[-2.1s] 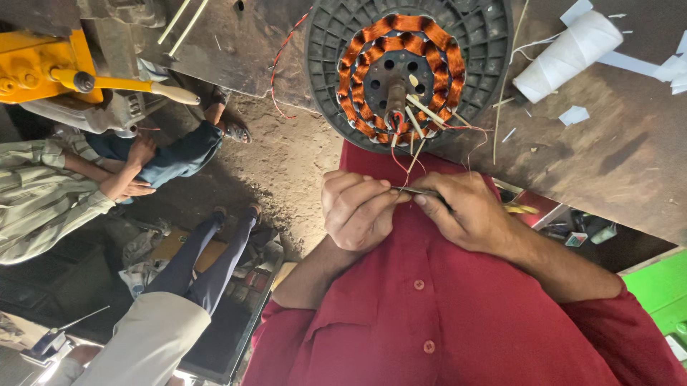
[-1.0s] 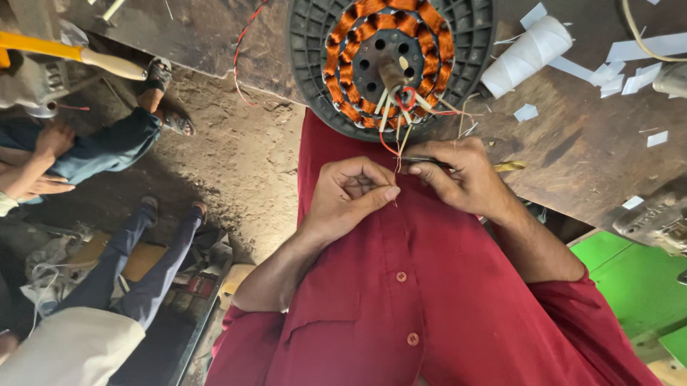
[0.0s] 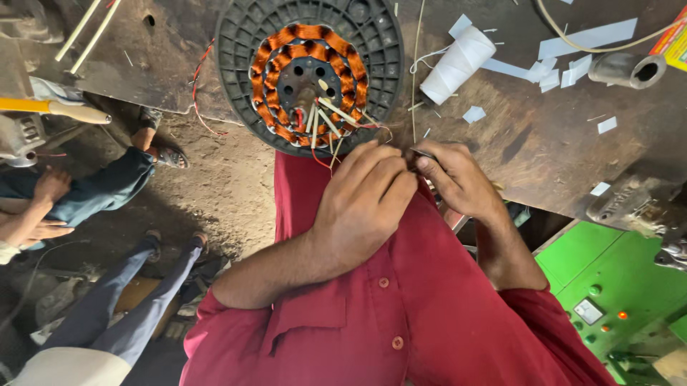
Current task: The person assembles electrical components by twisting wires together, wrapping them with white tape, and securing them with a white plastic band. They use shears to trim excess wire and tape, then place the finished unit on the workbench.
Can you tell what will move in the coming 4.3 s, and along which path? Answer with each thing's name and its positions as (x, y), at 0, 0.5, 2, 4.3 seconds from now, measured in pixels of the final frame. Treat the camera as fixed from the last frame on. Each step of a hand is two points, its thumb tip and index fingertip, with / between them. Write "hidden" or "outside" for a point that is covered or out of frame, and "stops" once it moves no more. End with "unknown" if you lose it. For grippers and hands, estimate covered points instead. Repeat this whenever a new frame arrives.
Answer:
brass-handled shears: (451, 169) (433, 145) (432, 160) (512, 130)
left hand: (405, 191)/(409, 175) (398, 192)/(401, 185) (387, 159)/(384, 161) outside
right hand: (419, 159)/(411, 159) (403, 150)/(398, 141) (397, 164)/(380, 156) (459, 118)/(455, 92)

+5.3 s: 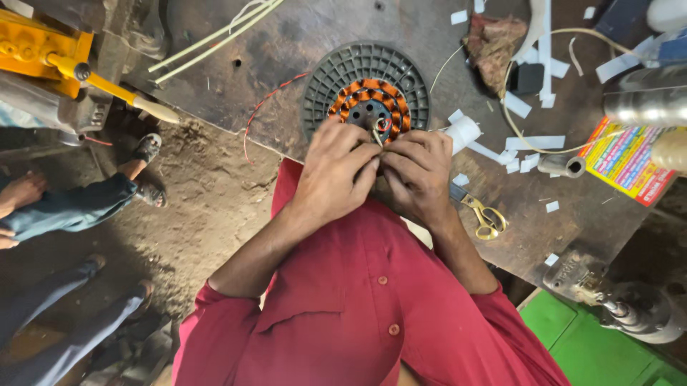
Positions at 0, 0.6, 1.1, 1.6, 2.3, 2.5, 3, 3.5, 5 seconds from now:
left hand: (374, 165)/(376, 148) (373, 136)/(371, 128) (374, 143)/(370, 136) (371, 156)/(381, 147) (377, 156)/(377, 145) (376, 158)/(374, 142) (362, 152)/(361, 145) (367, 164)/(371, 155) (363, 161)/(369, 154)
right hand: (388, 168)/(388, 157) (383, 157)/(389, 144) (379, 152)/(384, 146) (385, 163)/(389, 157) (386, 168)/(396, 152) (378, 182)/(387, 162) (380, 159)/(382, 152) (375, 173)/(382, 165) (371, 166)/(378, 158)

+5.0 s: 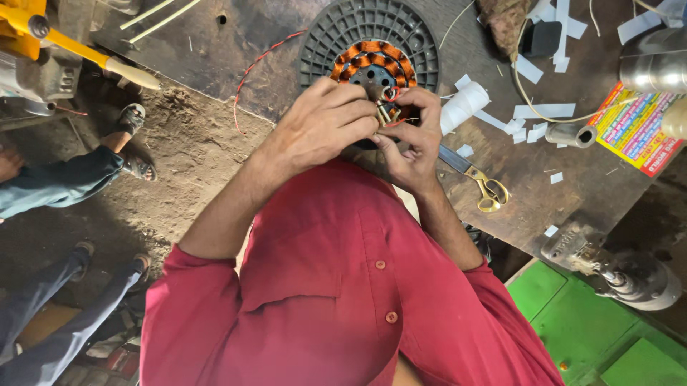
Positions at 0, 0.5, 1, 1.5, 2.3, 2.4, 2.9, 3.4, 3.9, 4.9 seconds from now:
left hand: (362, 134)/(369, 125) (357, 123)/(362, 118) (364, 138)/(365, 119) (378, 141)/(380, 123) (360, 127)/(372, 121) (360, 126)/(371, 121) (368, 121)/(371, 112) (363, 136)/(375, 132) (380, 152)/(373, 135) (386, 129)/(394, 120)
right hand: (371, 138)/(379, 129) (367, 137)/(375, 126) (361, 136)/(375, 124) (390, 139)/(409, 122) (363, 142)/(377, 127) (360, 135)/(376, 124) (371, 139)/(381, 132) (380, 150)/(389, 144) (374, 152)/(384, 139) (390, 141)/(401, 125)

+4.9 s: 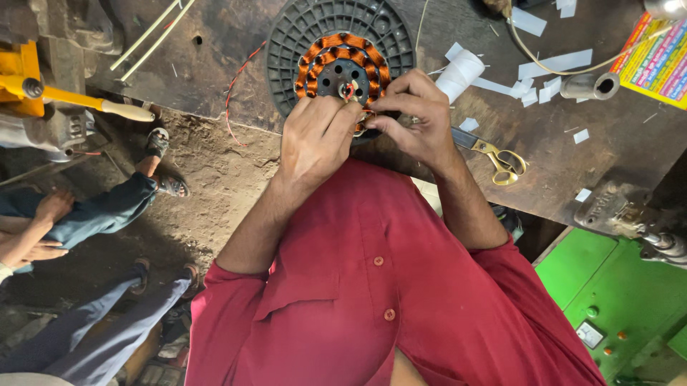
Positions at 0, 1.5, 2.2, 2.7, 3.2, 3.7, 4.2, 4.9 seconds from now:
left hand: (357, 114)/(360, 103) (356, 122)/(365, 116) (368, 123)/(366, 115) (373, 122)/(365, 113) (365, 126)/(366, 115) (379, 153)/(339, 99) (357, 131)/(306, 75) (366, 89)/(348, 90)
right hand: (369, 124)/(376, 106) (378, 126)/(384, 117) (376, 131)/(380, 119) (376, 125)/(380, 112) (376, 126)/(381, 110) (375, 117)/(384, 94) (368, 125)/(373, 117) (377, 102)/(385, 109)

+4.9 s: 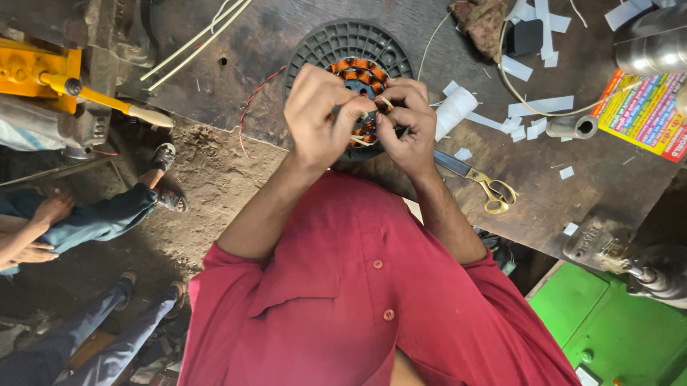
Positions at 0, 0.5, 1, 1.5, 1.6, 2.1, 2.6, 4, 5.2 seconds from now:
left hand: (370, 99)/(355, 99) (374, 99)/(356, 92) (368, 94)/(342, 90) (366, 93)/(344, 98) (369, 91)/(351, 96) (370, 78)/(350, 92) (342, 62)/(349, 81) (368, 98)/(357, 91) (356, 95)/(331, 103)
right hand: (378, 119)/(384, 126) (370, 113)/(381, 114) (360, 120)/(375, 113) (364, 115)/(370, 106) (365, 132)/(370, 115) (367, 132)/(365, 122) (358, 130)/(363, 118) (372, 128)/(369, 104) (365, 114)/(367, 100)

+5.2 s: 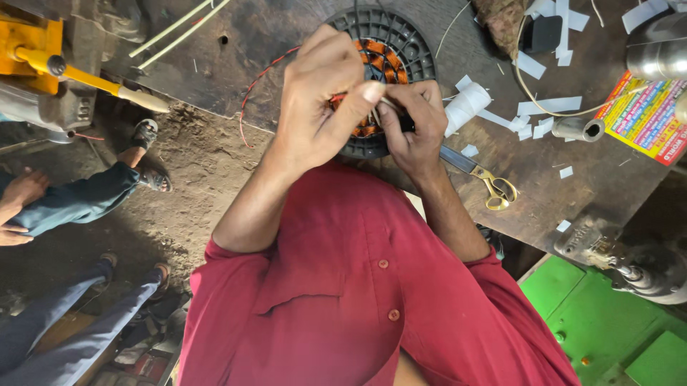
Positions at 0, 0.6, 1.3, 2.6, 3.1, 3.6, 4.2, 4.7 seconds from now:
left hand: (391, 88)/(361, 94) (366, 80)/(370, 106) (363, 88)/(403, 86) (327, 209)/(332, 191) (298, 210)/(299, 194) (233, 220)/(239, 196) (259, 201)/(272, 179) (332, 202)/(343, 179)
right hand: (383, 105)/(389, 91) (382, 107)/(389, 96) (382, 106)/(388, 95) (466, 141)/(476, 126) (355, 182)/(351, 167) (200, 171)/(188, 137) (283, 197)/(279, 170) (438, 159)/(468, 133)

